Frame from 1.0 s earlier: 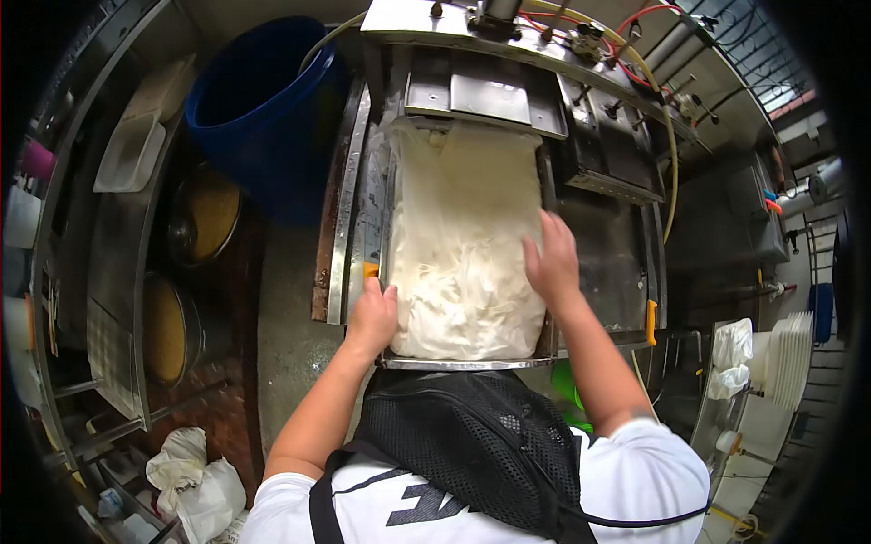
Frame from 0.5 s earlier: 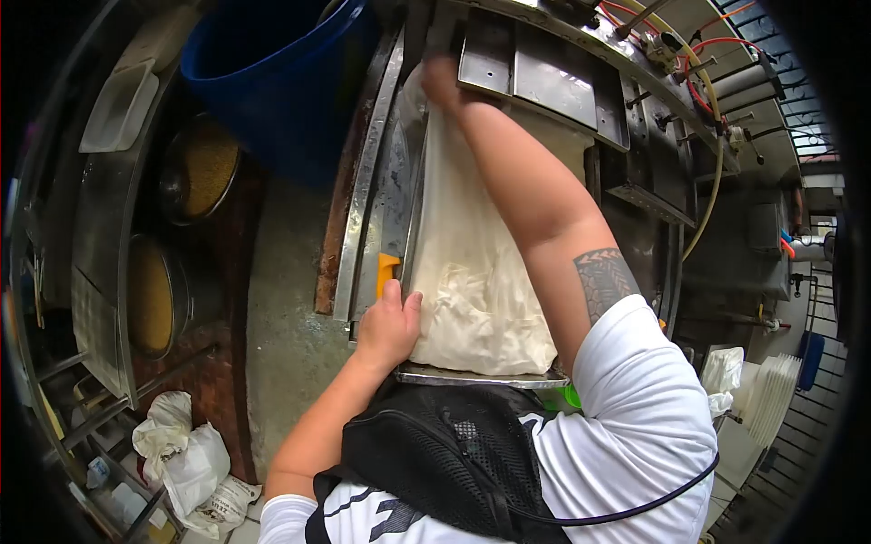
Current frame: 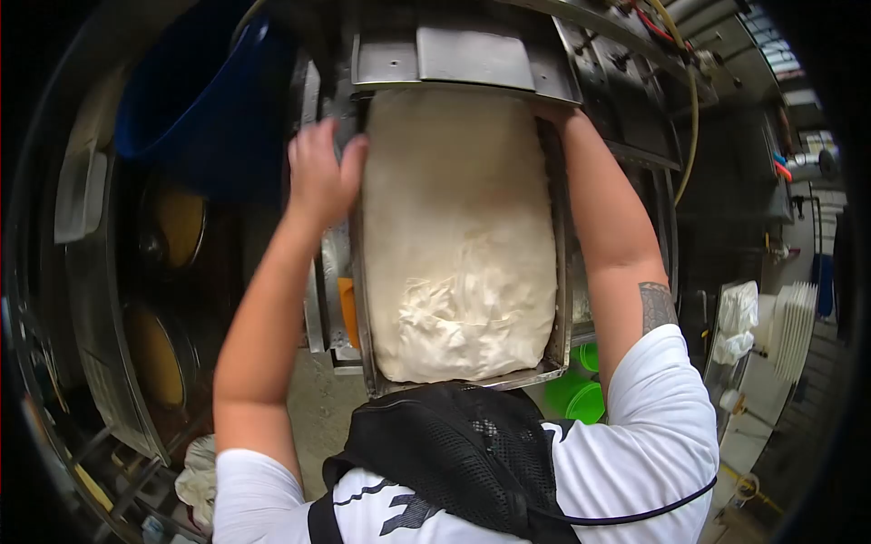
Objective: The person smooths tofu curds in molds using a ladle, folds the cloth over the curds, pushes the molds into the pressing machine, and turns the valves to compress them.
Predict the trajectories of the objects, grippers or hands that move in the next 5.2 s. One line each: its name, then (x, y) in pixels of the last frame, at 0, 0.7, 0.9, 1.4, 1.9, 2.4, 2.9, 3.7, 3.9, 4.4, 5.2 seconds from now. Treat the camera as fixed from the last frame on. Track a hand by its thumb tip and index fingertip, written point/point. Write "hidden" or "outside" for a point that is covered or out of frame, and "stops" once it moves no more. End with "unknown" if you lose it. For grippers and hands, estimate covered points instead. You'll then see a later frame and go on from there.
rectangular steel tofu mold: (463, 238) (468, 235) (475, 248) (475, 248) (475, 248) (467, 245) (472, 203) (450, 115) (450, 121) (460, 120) (460, 120)
white cloth wrapping tofu curds: (460, 238) (474, 234) (478, 245) (483, 246) (478, 245) (480, 229) (480, 229) hidden hidden hidden hidden
left hand: (359, 146)/(337, 126) (361, 168)/(362, 158) (445, 140)/(426, 127) (409, 165)/(396, 152) (443, 139)/(395, 102) (367, 205)/(347, 200) (349, 161)/(360, 188) (354, 20)/(368, 28) (346, 47)/(354, 53) (383, 189)/(380, 193) (366, 304)/(364, 304)
right hand: (519, 73)/(518, 61) (569, 201)/(570, 182) (514, 150)/(516, 138) (519, 214)/(519, 197) (492, 158)/(514, 120) (569, 265)/(574, 252) (577, 239)/(569, 243) (529, 52)/(528, 56) (552, 58)/(547, 60) outside outside

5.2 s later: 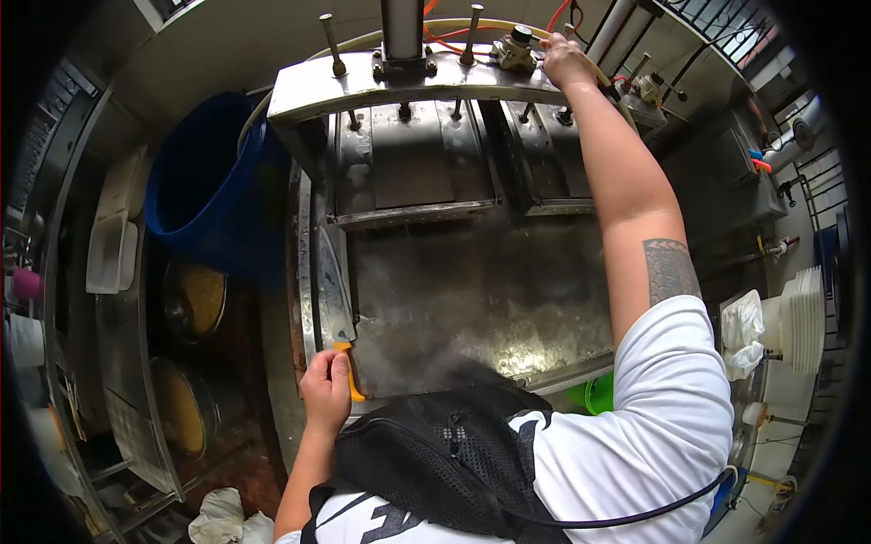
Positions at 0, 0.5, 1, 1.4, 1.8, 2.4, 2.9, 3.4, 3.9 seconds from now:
valve lever with black knob: (539, 45) (538, 42) (572, 54) (535, 42) stops
left hand: (341, 356)/(342, 357) (337, 391)/(341, 395) (422, 412)/(419, 414) (454, 405)/(450, 409) (441, 413)/(435, 416) (484, 355)/(476, 360) (478, 363)/(471, 368) (477, 371)/(470, 376) (488, 363)/(480, 367)
right hand: (548, 41)/(552, 40) (544, 40)/(550, 39) (554, 189)/(558, 180) (540, 47)/(533, 44) (569, 123)/(569, 121) (668, 86)/(668, 88) stops

